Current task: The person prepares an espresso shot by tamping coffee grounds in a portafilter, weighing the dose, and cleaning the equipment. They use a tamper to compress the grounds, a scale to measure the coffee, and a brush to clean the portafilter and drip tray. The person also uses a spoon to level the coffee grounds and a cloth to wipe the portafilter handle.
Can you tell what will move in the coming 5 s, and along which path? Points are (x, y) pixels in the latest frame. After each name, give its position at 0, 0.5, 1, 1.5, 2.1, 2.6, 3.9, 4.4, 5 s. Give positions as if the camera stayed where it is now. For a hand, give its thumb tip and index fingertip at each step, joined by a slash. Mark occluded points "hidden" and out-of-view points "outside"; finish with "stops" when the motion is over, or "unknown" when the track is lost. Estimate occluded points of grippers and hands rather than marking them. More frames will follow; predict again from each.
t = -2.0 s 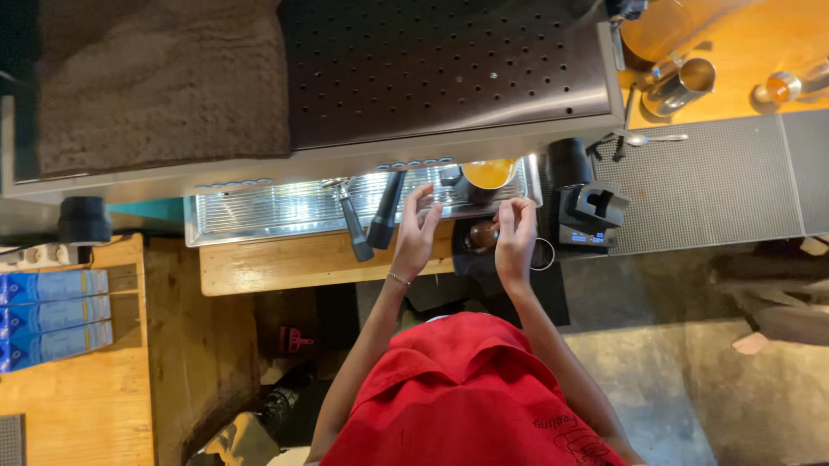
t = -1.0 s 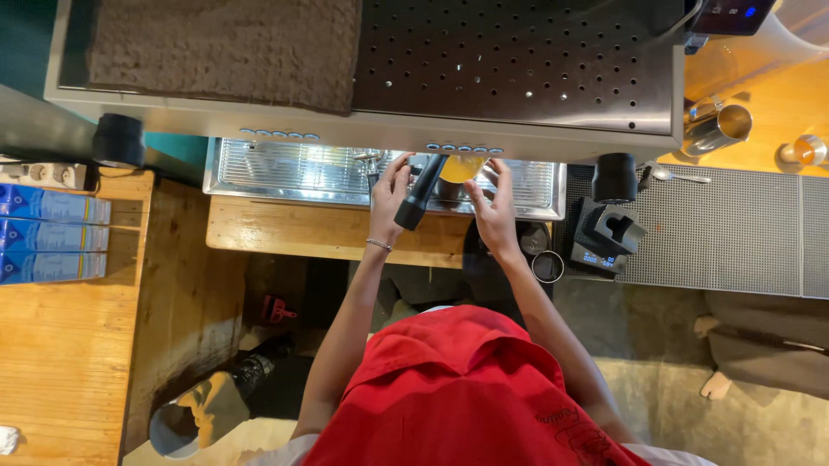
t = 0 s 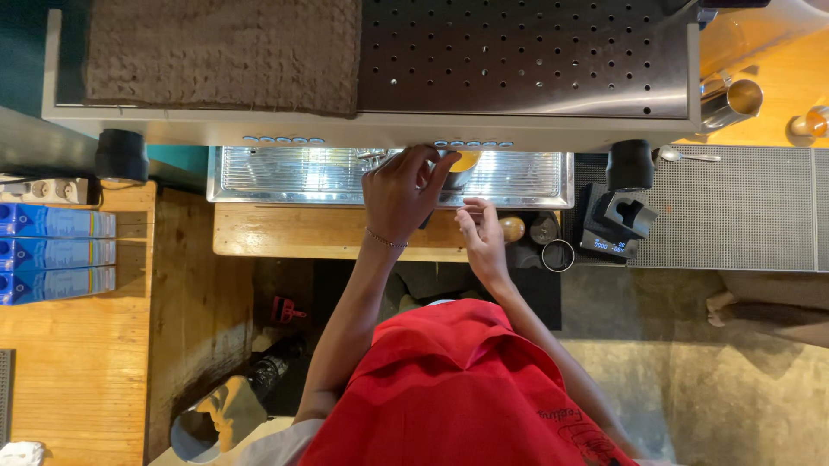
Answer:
empty portafilter with black handle: (372, 157) (372, 157) (372, 157) (368, 175) (336, 242) (436, 263) (654, 218) (658, 227) (658, 227)
black metal dosing ring: (557, 255) (557, 255) (557, 255) (557, 255) (557, 255) (557, 255) (590, 248) (643, 210) (650, 206)
left hand: (458, 160)/(435, 167) (453, 144)/(440, 168) (370, 181)/(365, 185) (393, 190)/(370, 183) (355, 254)/(354, 243) (442, 288)/(450, 270) (610, 264)/(605, 221) (645, 230)/(666, 184) (614, 239)/(603, 214)
right hand: (463, 213)/(466, 202) (461, 214)/(458, 204) (442, 225)/(439, 218) (430, 229)/(428, 222) (362, 261)/(361, 250) (431, 289)/(440, 277) (662, 238)/(668, 227) (662, 264)/(666, 250) (647, 261)/(636, 256)

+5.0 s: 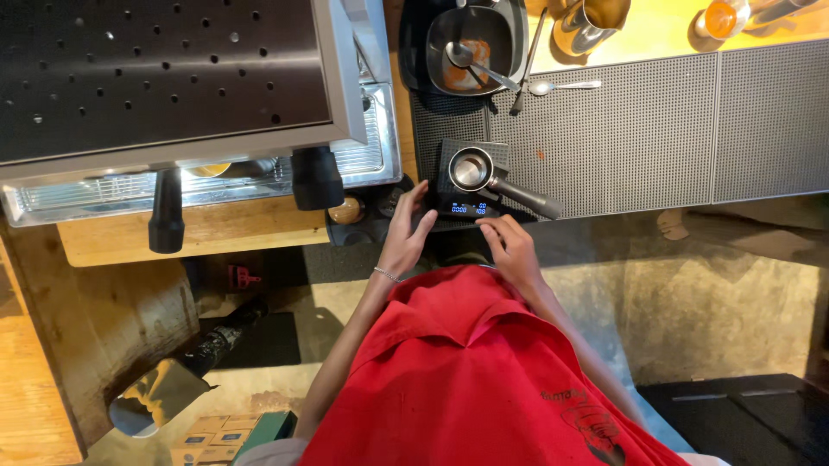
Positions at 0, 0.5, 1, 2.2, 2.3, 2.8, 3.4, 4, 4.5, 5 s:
empty portafilter with black handle: (496, 185) (496, 185) (496, 185) (501, 159) (506, 118) (487, 6) outside outside (475, 4) (475, 4)
black metal dosing ring: (470, 170) (470, 170) (470, 170) (487, 137) (494, 91) outside outside outside stops
left hand: (434, 211)/(427, 181) (433, 209)/(434, 185) (434, 201)/(438, 180) (430, 117)/(447, 100) (431, 87)/(452, 68) (444, 27)/(451, 5) (452, 43)/(457, 28) (442, 93)/(446, 80) (429, 137)/(435, 122) (432, 189)/(440, 172)
right hand: (483, 227)/(476, 221) (477, 210)/(466, 213) (502, 198)/(490, 203) (511, 176)/(522, 167) (511, 141)/(521, 134) (482, 41)/(486, 49) (465, 20)/(480, 23) (469, 27)/(480, 24) (489, 103)/(494, 77) (470, 198)/(465, 181)

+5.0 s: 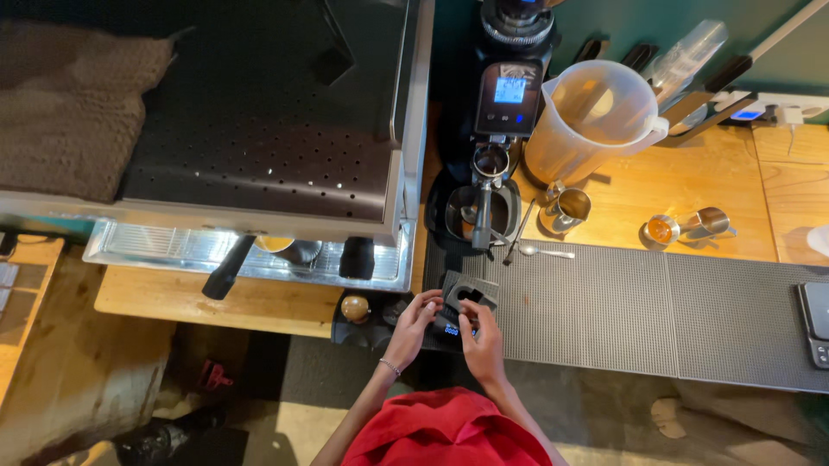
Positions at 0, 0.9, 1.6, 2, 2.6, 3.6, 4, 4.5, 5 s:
left hand: (433, 304)/(441, 293) (367, 325)/(378, 314) (356, 324)/(368, 313) (362, 325)/(374, 315) (363, 324)/(375, 314) (361, 319)/(371, 308) (359, 317)/(371, 306) (356, 320)/(367, 308) (360, 324)/(371, 314)
right hand: (462, 317)/(460, 304) (407, 325)/(400, 317) (385, 328)/(379, 321) (388, 327)/(380, 320) (389, 326)/(381, 320) (379, 320)/(372, 313) stops

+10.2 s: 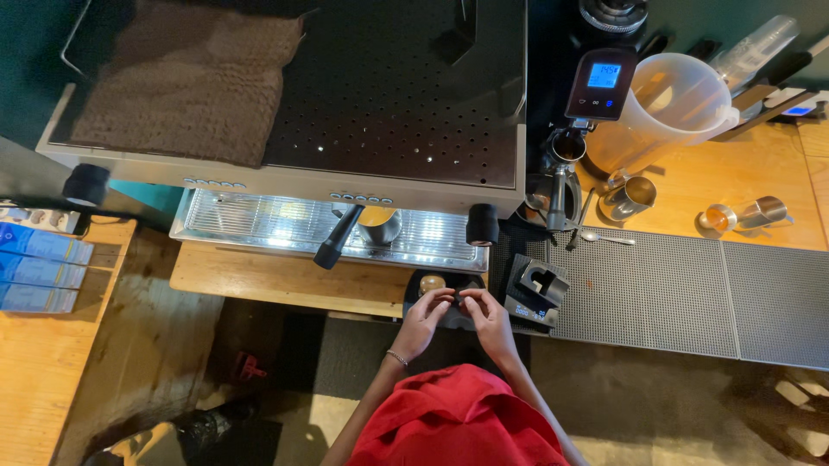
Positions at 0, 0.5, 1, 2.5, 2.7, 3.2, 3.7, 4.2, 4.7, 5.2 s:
steel pitcher with espresso: (380, 224) (380, 224) (380, 224) (380, 224) (380, 224) (380, 224) (377, 225) (391, 226) (434, 232) (434, 227)
left hand: (447, 302)/(454, 290) (446, 306)/(454, 294) (442, 307)/(449, 295) (369, 299)/(378, 287) (360, 291)/(369, 278) (332, 256)/(335, 234) (345, 241)/(327, 208) (362, 241)/(346, 209) (402, 248)/(387, 215) (383, 260)/(373, 235)
right hand: (466, 299)/(458, 293) (466, 303)/(459, 298) (461, 304)/(453, 299) (396, 297)/(389, 291) (393, 290)/(386, 283) (389, 251)/(405, 230) (370, 232)/(401, 204) (389, 234)/(416, 205) (437, 247)/(461, 217) (425, 268)/(434, 254)

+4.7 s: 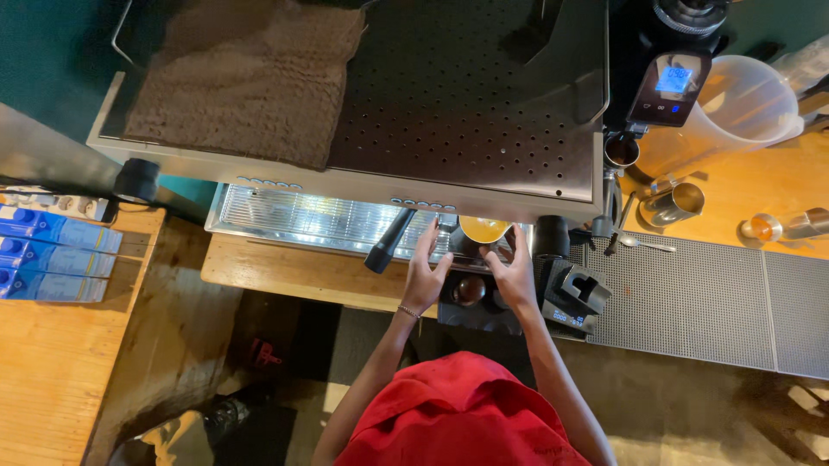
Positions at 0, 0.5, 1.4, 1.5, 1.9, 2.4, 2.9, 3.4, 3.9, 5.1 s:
portafilter with used coffee puck: (392, 237) (392, 237) (400, 227) (401, 225) (381, 218) (397, 232) (358, 285) (250, 367) (134, 454) outside
stained yellow cloth: (176, 439) (176, 439) (176, 439) (176, 439) (176, 439) (176, 439) (176, 439) (176, 439) outside outside
left hand: (450, 254)/(436, 219) (430, 265)/(419, 238) (421, 237)/(394, 224) (414, 236)/(396, 226) (392, 224)/(380, 215) (395, 256)/(379, 249) (364, 313)/(347, 309) (221, 432)/(228, 423) outside outside
right hand: (485, 253)/(509, 223) (468, 272)/(477, 258) (443, 260)/(442, 250) (444, 259)/(443, 251) (445, 259)/(441, 251) (430, 263)/(425, 255) (350, 303)/(344, 302) (250, 387)/(249, 388) outside outside/(148, 458)

